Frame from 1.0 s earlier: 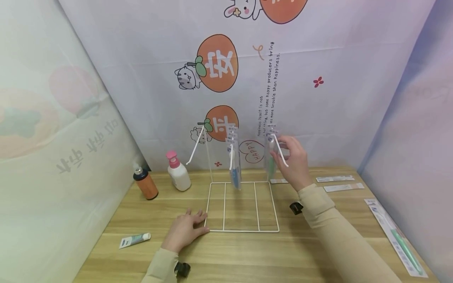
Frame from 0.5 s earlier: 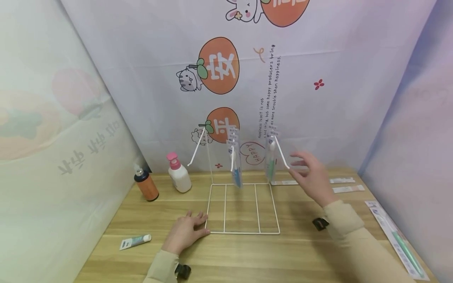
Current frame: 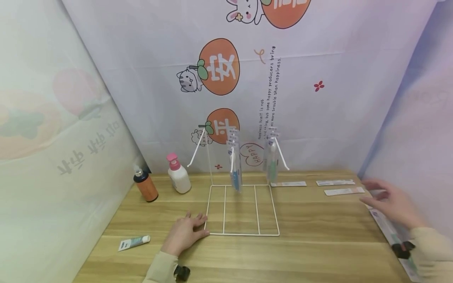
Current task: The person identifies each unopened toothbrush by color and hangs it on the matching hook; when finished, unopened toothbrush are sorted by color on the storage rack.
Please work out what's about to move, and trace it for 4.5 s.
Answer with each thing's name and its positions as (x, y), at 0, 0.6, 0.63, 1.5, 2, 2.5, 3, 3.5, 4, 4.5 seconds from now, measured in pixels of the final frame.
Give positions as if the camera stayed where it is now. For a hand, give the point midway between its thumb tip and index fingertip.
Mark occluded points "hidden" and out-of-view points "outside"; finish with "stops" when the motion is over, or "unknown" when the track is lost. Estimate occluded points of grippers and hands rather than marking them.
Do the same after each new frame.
packaged green toothbrush: (391, 234) (395, 240) (395, 240) (386, 232) (347, 209) (305, 201) (293, 204) (285, 185) (274, 172) (272, 168)
right hand: (365, 192) (385, 214) (385, 214) (376, 205) (346, 183) (310, 181) (297, 187) (288, 171) (282, 157) (280, 155)

